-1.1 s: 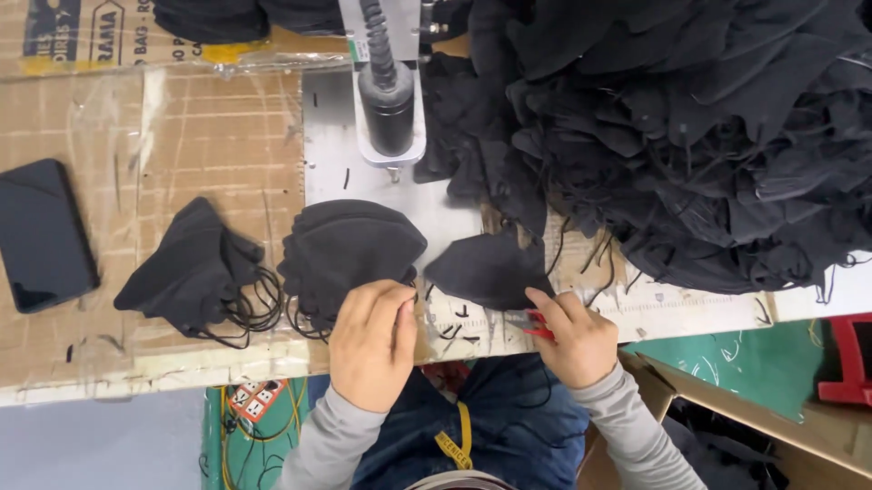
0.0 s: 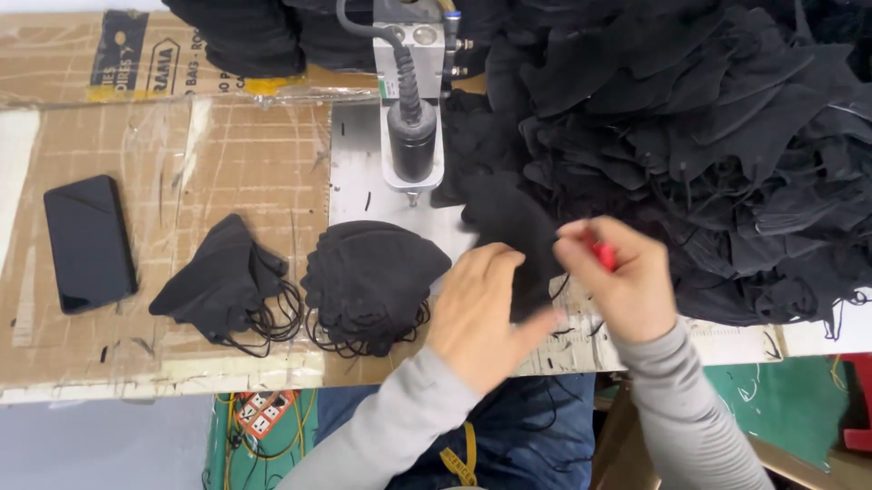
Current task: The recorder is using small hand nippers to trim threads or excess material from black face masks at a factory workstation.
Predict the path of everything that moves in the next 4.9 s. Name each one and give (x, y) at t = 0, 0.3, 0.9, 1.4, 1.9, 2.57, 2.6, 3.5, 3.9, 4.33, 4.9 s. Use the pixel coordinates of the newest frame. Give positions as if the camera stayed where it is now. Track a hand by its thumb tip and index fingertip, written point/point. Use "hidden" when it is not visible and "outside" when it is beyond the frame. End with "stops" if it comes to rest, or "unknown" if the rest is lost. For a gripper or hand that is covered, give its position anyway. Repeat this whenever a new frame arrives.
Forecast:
red-handled thread nippers: (599, 252) (617, 286) (529, 338) (523, 347) (574, 350) (550, 369) (548, 374) (468, 251) (412, 237) (392, 252) (392, 252)
single black face mask: (515, 234) (523, 241) (517, 259) (517, 270) (482, 270) (504, 288) (514, 297) (407, 271) (397, 262) (365, 263) hidden
stack of black face masks: (373, 279) (373, 279) (373, 279) (373, 279) (373, 279) (373, 279) (373, 279) (373, 279) (373, 279) (326, 284) (327, 279)
left hand: (538, 296)/(513, 253) (498, 282)/(501, 264) (499, 302)/(508, 284) (507, 319)/(510, 299) (472, 298)/(489, 272) (480, 322)/(501, 304) (474, 324)/(491, 305) (374, 290)/(373, 237) (370, 292)/(367, 229) (334, 299)/(307, 212) (326, 309)/(338, 249)
right hand: (569, 246)/(564, 238) (617, 302)/(596, 273) (530, 351)/(536, 310) (524, 359)/(533, 319) (557, 374)/(557, 332) (554, 371)/(554, 336) (555, 377)/(554, 343) (485, 265)/(492, 241) (416, 285)/(432, 253) (371, 286)/(380, 248) (376, 257)/(377, 242)

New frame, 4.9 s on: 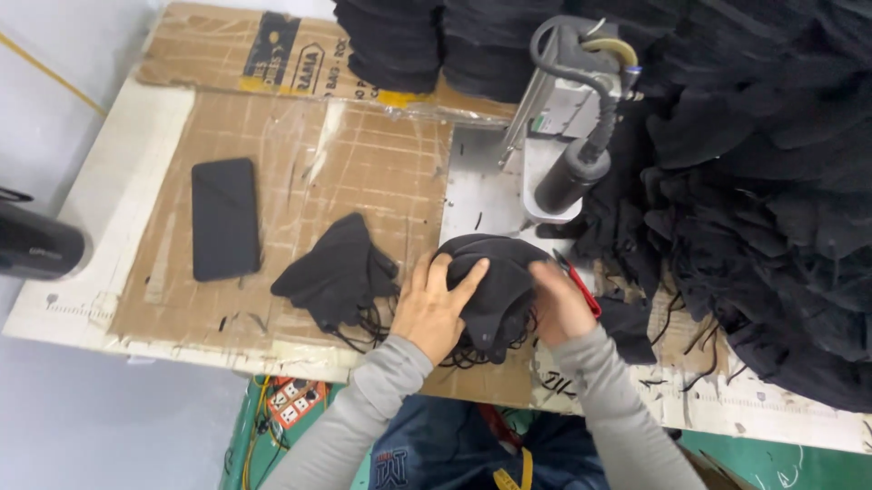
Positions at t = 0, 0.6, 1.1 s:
stack of black face masks: (490, 293) (503, 304) (518, 300)
left hand: (457, 317)/(489, 263) (492, 347)/(474, 238) (505, 324)/(496, 260)
right hand: (520, 277)/(513, 261) (506, 331)/(527, 247) (505, 313)/(523, 248)

